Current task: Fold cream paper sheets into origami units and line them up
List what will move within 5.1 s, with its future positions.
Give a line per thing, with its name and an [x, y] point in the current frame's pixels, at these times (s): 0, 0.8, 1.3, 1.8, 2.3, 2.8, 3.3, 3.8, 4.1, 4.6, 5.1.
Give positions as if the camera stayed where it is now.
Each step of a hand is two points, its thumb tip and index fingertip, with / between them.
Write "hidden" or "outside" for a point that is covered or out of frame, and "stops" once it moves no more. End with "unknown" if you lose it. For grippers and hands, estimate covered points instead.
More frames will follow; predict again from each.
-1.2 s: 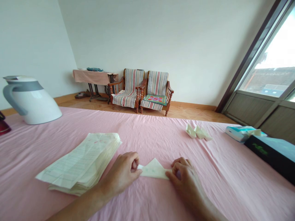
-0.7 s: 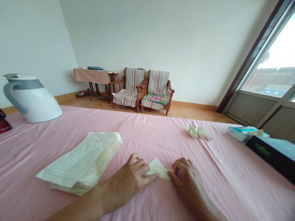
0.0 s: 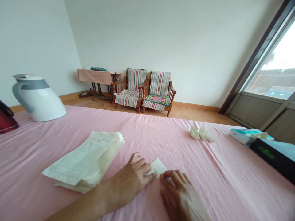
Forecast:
folded cream paper sheet: [157, 168] [158, 171] [157, 170] [158, 171] [161, 174] [162, 175] [160, 176] [158, 171] [156, 171] [154, 173] [154, 173]
left hand: [152, 180]/[157, 177] [139, 177]/[138, 187] [146, 177]/[152, 166] [151, 182]/[149, 188] [150, 187]/[161, 187] [150, 186]/[163, 185] [150, 187]/[161, 186] [148, 175]/[149, 181] [141, 172]/[146, 174] [140, 165]/[139, 165] [143, 168]/[144, 174]
right hand: [167, 187]/[159, 181] [179, 187]/[175, 190] [175, 177]/[175, 164] [177, 176]/[173, 180] [170, 178]/[172, 167] [174, 177]/[169, 170] [174, 187]/[167, 168] [169, 200]/[164, 175] [170, 205]/[163, 181] [173, 205]/[161, 181] [173, 206]/[162, 180]

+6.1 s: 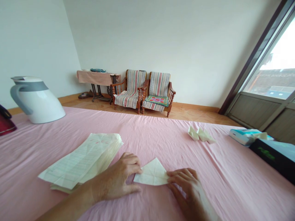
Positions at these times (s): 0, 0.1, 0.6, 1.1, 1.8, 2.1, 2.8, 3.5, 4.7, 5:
folded cream paper sheet: [153, 173] [154, 171] [155, 170] [155, 170] [156, 170] [156, 170] [156, 170] [154, 179] [156, 182] [157, 182]
left hand: [140, 190]/[141, 180] [140, 183]/[140, 181] [139, 171]/[138, 177] [137, 168]/[140, 166] [145, 172]/[144, 176] [144, 172]/[144, 177] [143, 169]/[141, 177] [143, 166]/[145, 166] [149, 194]/[157, 179] [150, 197]/[156, 180]
right hand: [172, 183]/[167, 186] [172, 183]/[168, 185] [171, 179]/[169, 182] [173, 176]/[173, 177] [172, 180]/[167, 182] [176, 181]/[166, 180] [170, 181]/[166, 176] [172, 174]/[172, 180] [179, 188]/[170, 179] [186, 195]/[171, 176]

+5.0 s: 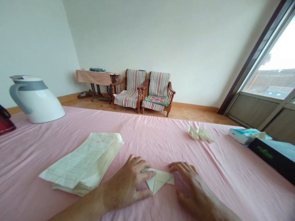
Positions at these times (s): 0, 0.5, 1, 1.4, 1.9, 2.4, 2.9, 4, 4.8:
left hand: [151, 196]/[157, 179] [153, 193]/[159, 179] [151, 188]/[156, 182] [152, 187]/[157, 182] [150, 188]/[156, 183] [134, 176]/[144, 179] [139, 173]/[143, 178] [142, 171]/[141, 179] [145, 186]/[146, 183]
right hand: [187, 193]/[171, 175] [175, 176]/[171, 173] [171, 172]/[171, 176] [173, 172]/[170, 176] [176, 189]/[161, 180] [175, 192]/[160, 183] [176, 189]/[164, 181] [176, 184]/[165, 184] [168, 189]/[163, 175]

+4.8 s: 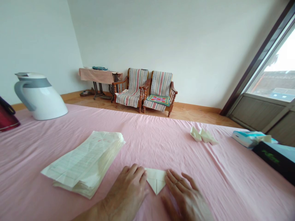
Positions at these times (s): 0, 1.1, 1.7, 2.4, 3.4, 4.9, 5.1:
folded cream paper sheet: [156, 180] [157, 180] [157, 179] [159, 180] [157, 172] [159, 180] [159, 180]
left hand: [146, 187]/[147, 184] [143, 190]/[149, 181] [143, 172]/[145, 175] [142, 173]/[143, 176] [145, 161]/[153, 163] [159, 175]/[161, 159] [159, 176]/[160, 158]
right hand: [170, 191]/[165, 176] [167, 193]/[163, 178] [170, 179]/[169, 166] [176, 178]/[171, 167] [165, 186]/[162, 184] [163, 187]/[159, 179] [162, 188]/[159, 179]

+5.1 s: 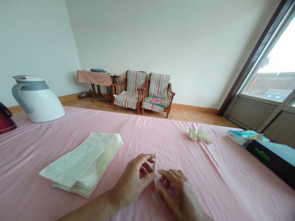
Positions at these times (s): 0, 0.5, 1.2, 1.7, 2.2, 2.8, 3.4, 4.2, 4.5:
folded cream paper sheet: [155, 178] [154, 178] [155, 173] [160, 173] [158, 182] [154, 184] stops
left hand: [156, 174]/[157, 157] [154, 172]/[156, 157] [152, 174]/[159, 156] [151, 180]/[163, 159] [147, 177]/[155, 162] [144, 177]/[156, 179] [153, 188]/[157, 189] [152, 194]/[151, 202] [152, 200]/[152, 205]
right hand: [158, 186]/[156, 177] [157, 187]/[155, 177] [159, 186]/[159, 169] [158, 183]/[157, 172] [165, 178]/[161, 177] [167, 186]/[156, 177] [168, 189]/[157, 186] [161, 191]/[157, 200] [166, 192]/[158, 196]

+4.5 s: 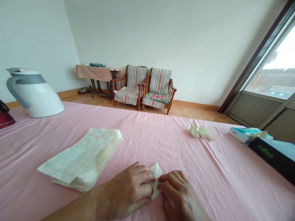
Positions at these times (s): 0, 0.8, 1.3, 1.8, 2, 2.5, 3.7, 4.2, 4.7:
folded cream paper sheet: [156, 180] [155, 178] [154, 179] [155, 180] [154, 180] [153, 180] [155, 188] stops
left hand: [153, 197]/[152, 202] [153, 195]/[162, 192] [152, 197]/[157, 187] [148, 198]/[153, 186] [147, 194]/[152, 185] [147, 191]/[147, 193] [152, 189]/[151, 197] [147, 179]/[147, 184] [146, 180]/[145, 184]
right hand: [167, 189]/[158, 193] [163, 183]/[156, 166] [168, 183]/[160, 177] [175, 189]/[165, 182] [169, 193]/[159, 186] [170, 193]/[162, 184] [165, 188]/[160, 193] [165, 179]/[166, 188] [166, 183]/[166, 189]

